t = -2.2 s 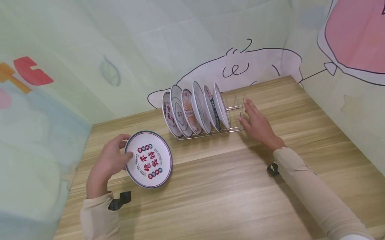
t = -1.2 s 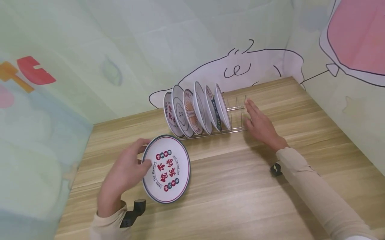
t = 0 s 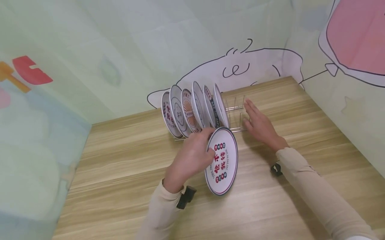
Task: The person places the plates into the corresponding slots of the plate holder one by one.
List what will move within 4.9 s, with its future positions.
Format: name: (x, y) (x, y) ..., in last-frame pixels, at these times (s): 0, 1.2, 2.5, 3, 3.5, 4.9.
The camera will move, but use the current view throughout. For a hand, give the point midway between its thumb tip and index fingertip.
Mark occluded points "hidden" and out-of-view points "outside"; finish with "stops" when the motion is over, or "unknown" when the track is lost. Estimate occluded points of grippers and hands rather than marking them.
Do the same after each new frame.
white plate with red characters and blue rim: (221, 161) (231, 143) (236, 131) (236, 128) (235, 122) (234, 115)
left hand: (205, 140) (216, 125) (225, 114) (224, 111) (223, 105) (223, 95)

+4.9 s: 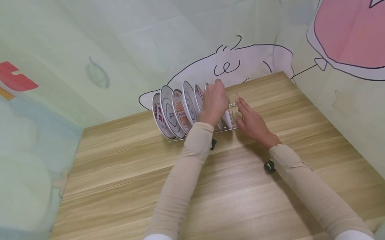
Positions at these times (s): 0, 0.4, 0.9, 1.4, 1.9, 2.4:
left hand: (214, 94) (213, 93) (216, 91) (214, 93) (214, 90) (212, 84)

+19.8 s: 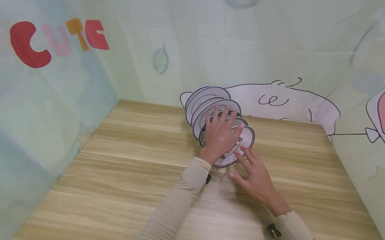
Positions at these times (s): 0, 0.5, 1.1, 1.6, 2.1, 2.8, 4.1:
white plate with red characters and blue rim: (233, 146) (231, 147) (229, 147) (227, 147) (225, 147) (223, 147) (222, 141)
left hand: (232, 117) (231, 118) (230, 119) (230, 119) (229, 121) (222, 124) unknown

